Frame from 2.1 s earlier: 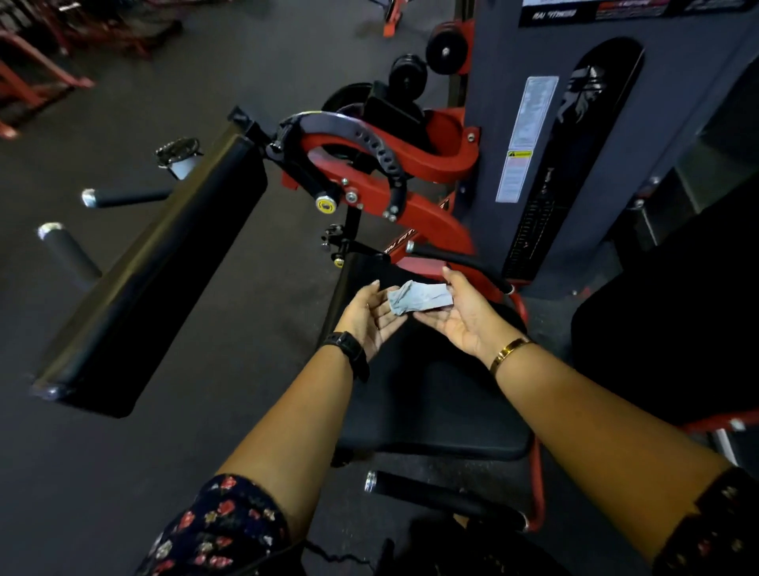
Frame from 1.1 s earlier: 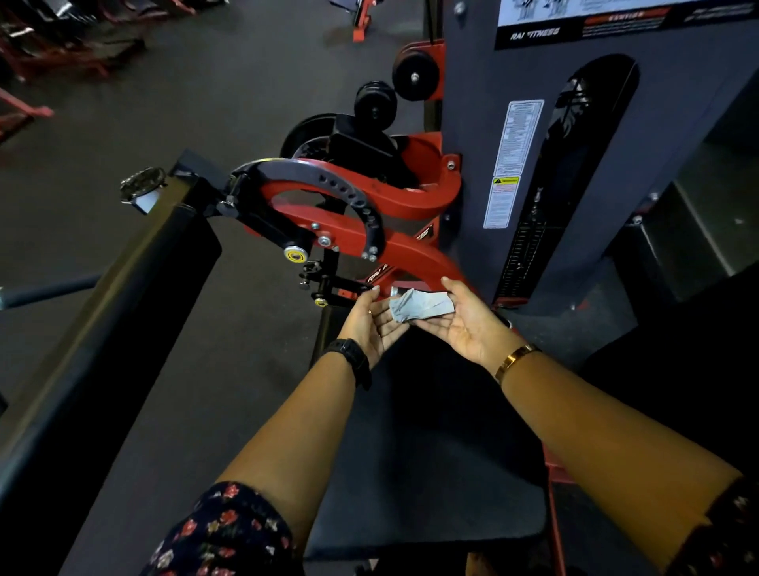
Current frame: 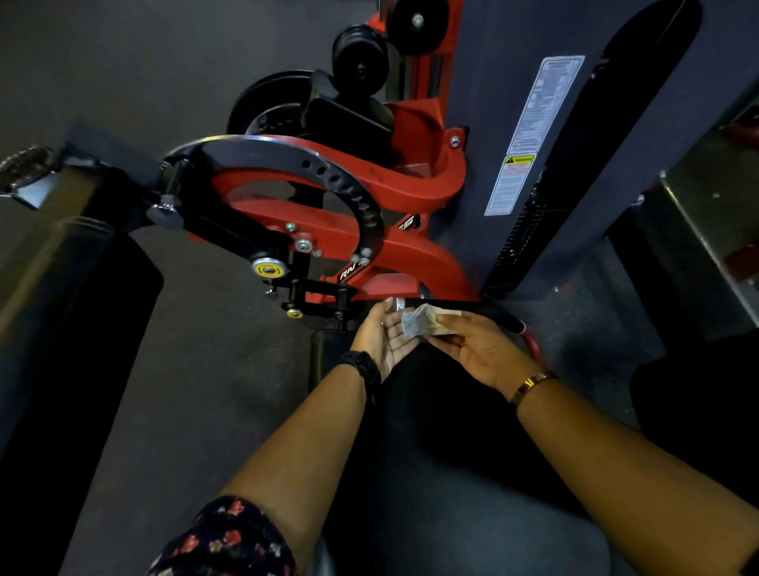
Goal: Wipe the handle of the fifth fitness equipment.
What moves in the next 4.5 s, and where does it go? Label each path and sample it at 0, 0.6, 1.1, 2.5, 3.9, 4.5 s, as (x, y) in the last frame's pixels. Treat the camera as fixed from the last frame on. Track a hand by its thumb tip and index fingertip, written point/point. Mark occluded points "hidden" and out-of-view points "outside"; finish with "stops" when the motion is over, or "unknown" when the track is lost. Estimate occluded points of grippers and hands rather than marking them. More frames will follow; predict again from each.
pale gray-white cleaning wipe: (426, 321) (406, 296) hidden hidden hidden hidden
left hand: (394, 302)/(418, 314) (377, 301)/(393, 295) (362, 302)/(385, 300) (409, 335)/(396, 293) (413, 332)/(410, 297) (415, 332)/(416, 299)
right hand: (435, 316)/(428, 311) (418, 311)/(407, 289) (398, 316)/(388, 307) (423, 319)/(413, 298) (424, 318)/(421, 297) (471, 322)/(464, 300)

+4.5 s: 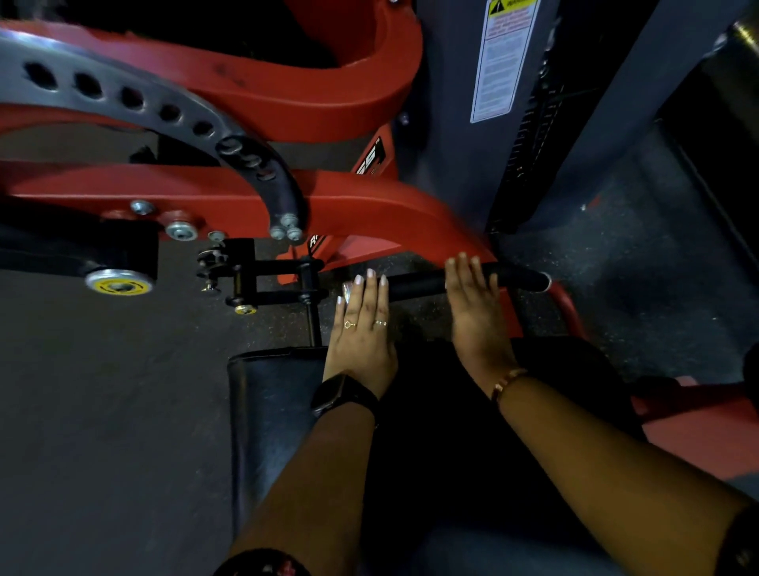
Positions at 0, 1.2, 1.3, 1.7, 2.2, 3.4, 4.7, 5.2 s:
pale gray-white cleaning wipe: hidden hidden hidden hidden hidden (480, 289) (524, 261) (523, 267)
left hand: (381, 333)/(376, 280) (418, 320)/(384, 271) (427, 330)/(390, 269) (429, 320)/(396, 267) (434, 325)/(420, 266) (481, 292)/(453, 255) (494, 316)/(473, 257) (508, 309)/(491, 251)
right hand: (467, 301)/(453, 265) (444, 319)/(430, 282) (484, 311)/(470, 270) (454, 310)/(438, 268) (489, 303)/(475, 259) (487, 291)/(484, 259) (534, 304)/(524, 259) (543, 298)/(537, 255)

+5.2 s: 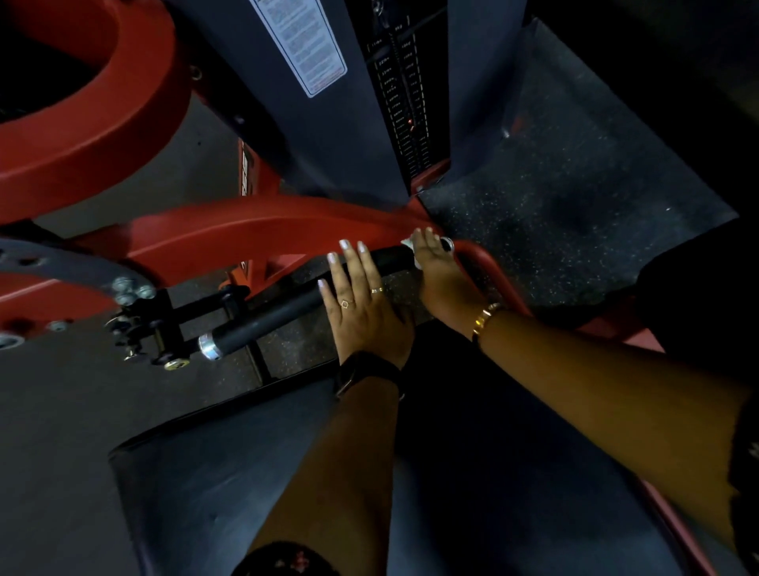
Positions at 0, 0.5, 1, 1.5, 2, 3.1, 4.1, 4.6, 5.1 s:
pale gray-white cleaning wipe: (410, 243) (415, 249) (399, 253) hidden hidden (226, 323) (227, 359) (254, 310) (272, 316)
left hand: (395, 301)/(352, 245) (392, 298)/(367, 243) (394, 290)/(366, 240) (396, 290)/(364, 241) (392, 293)/(345, 248) (150, 368)/(161, 331) (143, 363)/(181, 327) (181, 353)/(196, 318) (194, 350)/(205, 314)
right hand: (440, 270)/(421, 225) (443, 261)/(421, 221) (431, 267)/(402, 225) (403, 263)/(380, 240) (383, 253)/(368, 250) (237, 318)/(211, 289) (239, 343)/(208, 341) (298, 305)/(253, 292) (315, 315)/(270, 308)

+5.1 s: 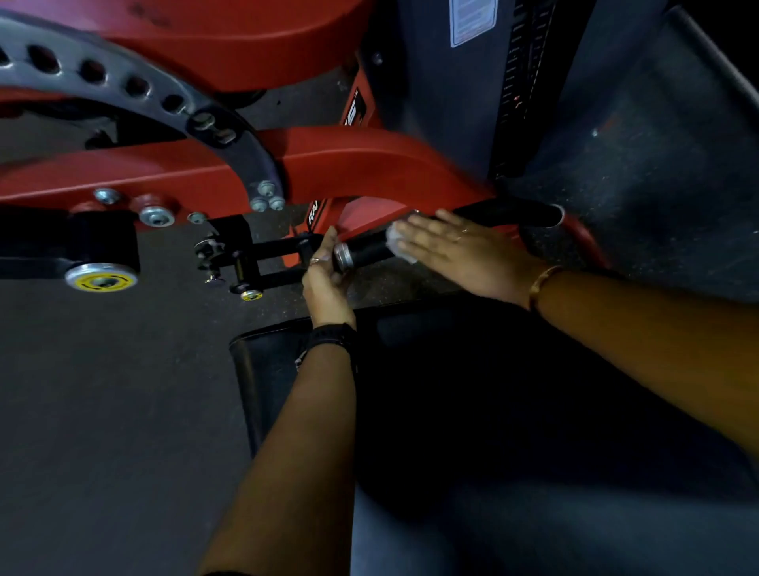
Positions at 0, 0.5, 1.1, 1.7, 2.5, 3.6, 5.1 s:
pale gray-white cleaning wipe: (400, 241) (379, 246) (410, 236) (426, 234) (504, 212) (466, 241) hidden
left hand: (323, 260)/(332, 231) (373, 265)/(338, 229) (389, 262)/(334, 220) (378, 247)/(334, 219) (394, 248)/(364, 211) (404, 249)/(383, 217) (406, 259)/(382, 213)
right hand: (441, 247)/(400, 233) (427, 261)/(385, 246) (441, 242)/(407, 217) (446, 238)/(425, 214) (529, 228)/(518, 181) (476, 239)/(450, 223) (442, 226)/(413, 195)

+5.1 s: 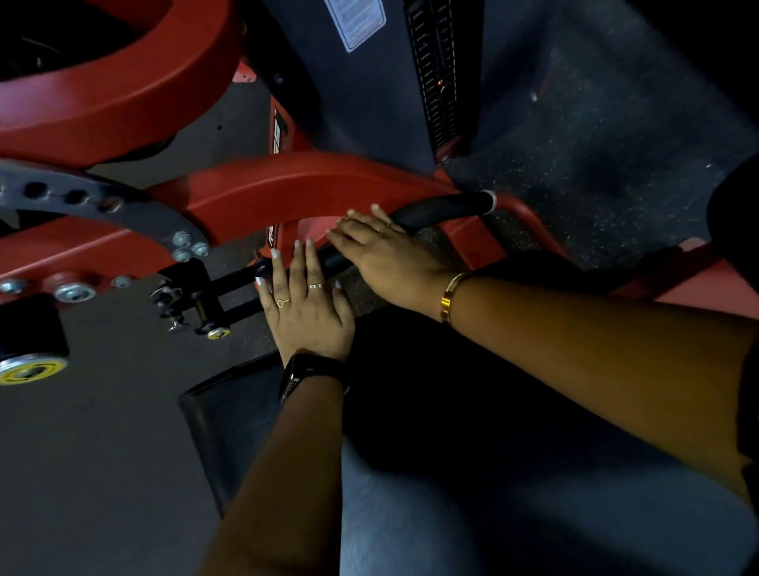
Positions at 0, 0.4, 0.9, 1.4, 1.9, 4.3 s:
pale gray-white cleaning wipe: hidden (417, 187) (369, 220) (375, 216) hidden (468, 189)
left hand: (333, 282)/(301, 241) (367, 286)/(302, 243) (369, 284)/(305, 237) (379, 287)/(319, 234) (399, 280)/(346, 219) (437, 252)/(405, 193)
right hand: (360, 243)/(329, 217) (450, 214)/(423, 179) (404, 262)/(372, 228) (410, 259)/(381, 225) (407, 233)/(369, 213) (473, 205)/(472, 189)

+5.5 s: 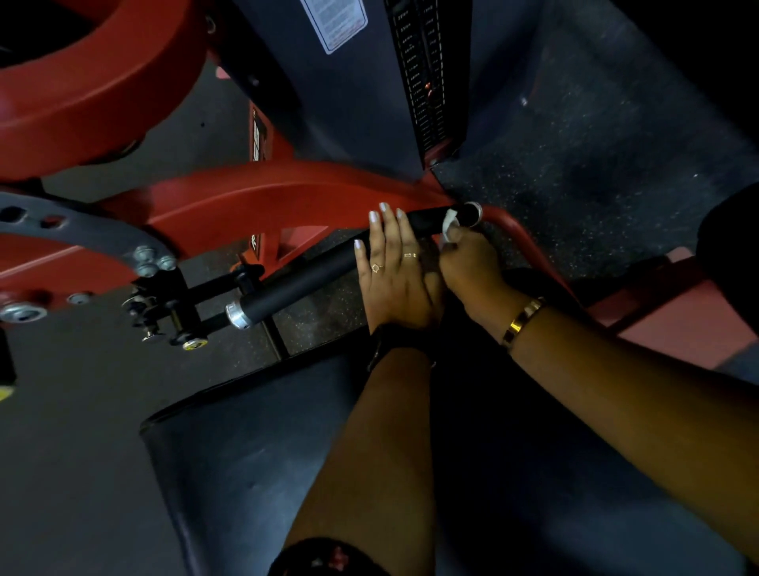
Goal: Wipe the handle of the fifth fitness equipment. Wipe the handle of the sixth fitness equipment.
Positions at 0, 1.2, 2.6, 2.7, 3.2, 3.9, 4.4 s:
pale gray-white cleaning wipe: (449, 223) (476, 356) hidden hidden hidden hidden hidden
left hand: (423, 260)/(391, 211) (354, 316)/(434, 308) unknown
right hand: (448, 239)/(443, 228) (549, 303)/(527, 315) unknown

